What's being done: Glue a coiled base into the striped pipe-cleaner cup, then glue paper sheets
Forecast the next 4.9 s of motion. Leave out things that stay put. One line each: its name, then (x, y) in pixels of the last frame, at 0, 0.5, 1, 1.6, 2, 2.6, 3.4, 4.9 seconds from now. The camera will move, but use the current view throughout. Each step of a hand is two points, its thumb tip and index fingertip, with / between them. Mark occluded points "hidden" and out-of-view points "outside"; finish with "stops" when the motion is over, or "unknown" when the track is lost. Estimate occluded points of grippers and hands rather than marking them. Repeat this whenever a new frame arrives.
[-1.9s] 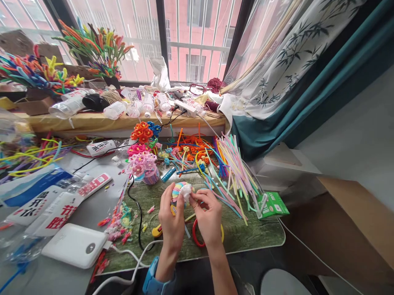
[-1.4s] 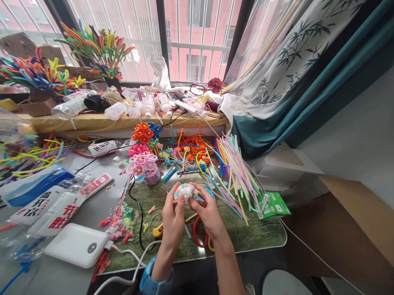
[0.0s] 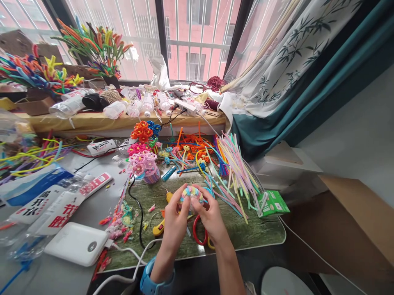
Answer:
striped pastel pipe-cleaner cup with white stuffing: (191, 196) (194, 198) (193, 197) (191, 196) (193, 196) (196, 202) stops
left hand: (191, 196)/(187, 185) (193, 199)/(190, 185) (192, 197)/(189, 185) (191, 197)/(187, 185) (193, 197)/(189, 185) (192, 198)/(191, 188) (195, 200)/(193, 187) (199, 202)/(192, 187)
right hand: (192, 197)/(192, 186) (196, 195)/(196, 190) (194, 196)/(194, 189) (193, 196)/(194, 189) (194, 194)/(195, 188) (193, 220)/(194, 189) (187, 220)/(194, 192) (185, 217)/(194, 191)

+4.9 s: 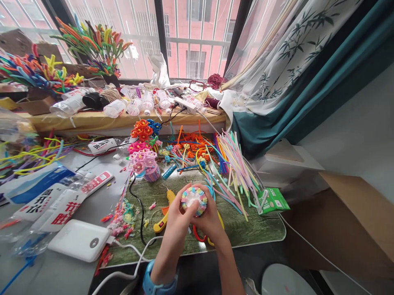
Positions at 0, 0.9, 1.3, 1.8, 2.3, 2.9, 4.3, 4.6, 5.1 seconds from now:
left hand: (199, 200)/(192, 184) (196, 202)/(192, 187) (196, 203)/(191, 188) (191, 202)/(187, 188) (186, 194)/(184, 189) (193, 201)/(188, 190) (193, 198)/(189, 188) stops
right hand: (185, 214)/(194, 189) (188, 220)/(194, 190) (190, 219)/(189, 192) (188, 219)/(182, 192) (186, 209)/(195, 182) (182, 213)/(191, 190) (180, 211)/(197, 191) (182, 209)/(195, 193) (184, 208)/(195, 193)

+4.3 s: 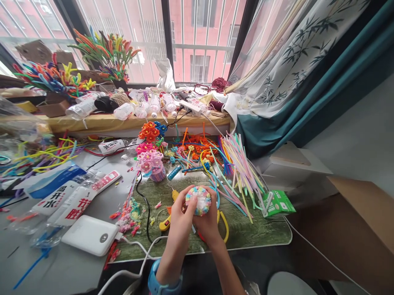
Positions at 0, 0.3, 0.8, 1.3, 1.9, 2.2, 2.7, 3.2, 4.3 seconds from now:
striped pastel pipe-cleaner cup with white stuffing: (198, 201) (196, 202) (196, 203) (196, 204) (196, 206) (199, 200) (197, 207) (196, 206) (194, 190)
left hand: (199, 196)/(195, 188) (199, 196)/(194, 189) (199, 196)/(195, 190) (199, 197)/(195, 190) (189, 193)/(190, 186) (191, 199)/(191, 186) (199, 199)/(197, 188) (199, 199)/(199, 190) (199, 187)/(195, 178)
right hand: (185, 209)/(202, 190) (187, 207)/(200, 192) (189, 206)/(200, 193) (190, 205)/(200, 193) (184, 217)/(197, 190) (187, 208)/(204, 190) (187, 214)/(199, 195) (188, 211)/(199, 195) (190, 197)/(197, 182)

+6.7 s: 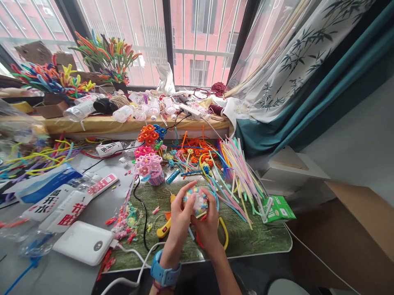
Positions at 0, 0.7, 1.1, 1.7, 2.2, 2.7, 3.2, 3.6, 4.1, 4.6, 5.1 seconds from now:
left hand: (196, 194)/(196, 184) (195, 195)/(197, 186) (199, 196)/(197, 187) (197, 196)/(198, 185) (197, 197)/(200, 191) (196, 198)/(198, 190) (196, 198)/(199, 192) (197, 198)/(196, 187) (196, 199)/(196, 185) (197, 196)/(200, 188) (199, 197)/(200, 188)

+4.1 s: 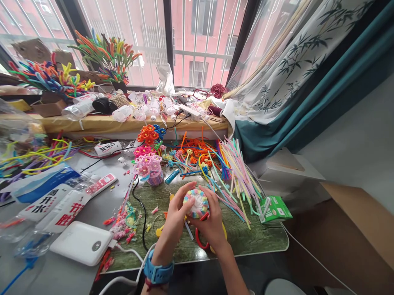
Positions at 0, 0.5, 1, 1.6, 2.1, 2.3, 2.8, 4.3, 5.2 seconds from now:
left hand: (196, 198)/(196, 185) (197, 196)/(200, 188) (199, 196)/(200, 188) (199, 204)/(194, 185) (196, 199)/(197, 188) (195, 199)/(196, 189) (192, 201)/(195, 199) (192, 200)/(197, 198) (194, 201)/(200, 197)
right hand: (190, 212)/(199, 191) (191, 208)/(202, 194) (191, 208)/(203, 194) (192, 205)/(207, 191) (188, 211)/(199, 194) (188, 208)/(199, 195) (190, 206)/(203, 194) stops

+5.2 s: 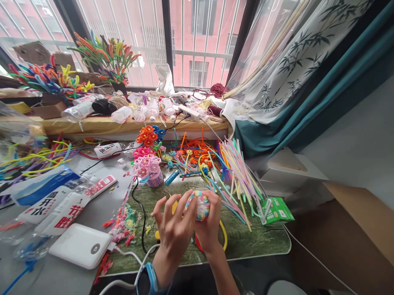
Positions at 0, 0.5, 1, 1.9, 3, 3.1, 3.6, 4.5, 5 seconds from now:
striped pastel pipe-cleaner cup with white stuffing: (198, 205) (199, 205) (199, 208) (199, 205) (189, 205) (190, 206) (194, 202) (200, 203) (232, 199)
left hand: (193, 203)/(199, 200) (193, 205)/(190, 191) (197, 206)/(197, 197) (194, 203)/(194, 194) (195, 203)/(189, 192) (197, 205)/(191, 191) (193, 209)/(189, 189) (191, 211)/(188, 193) (204, 202)/(204, 195)
right hand: (191, 206)/(203, 194) (188, 211)/(203, 195) (189, 211)/(201, 194) (186, 217)/(197, 192) (183, 210)/(189, 195) (183, 210)/(191, 195) (186, 207)/(199, 189) (193, 211)/(204, 191) (224, 201)/(239, 189)

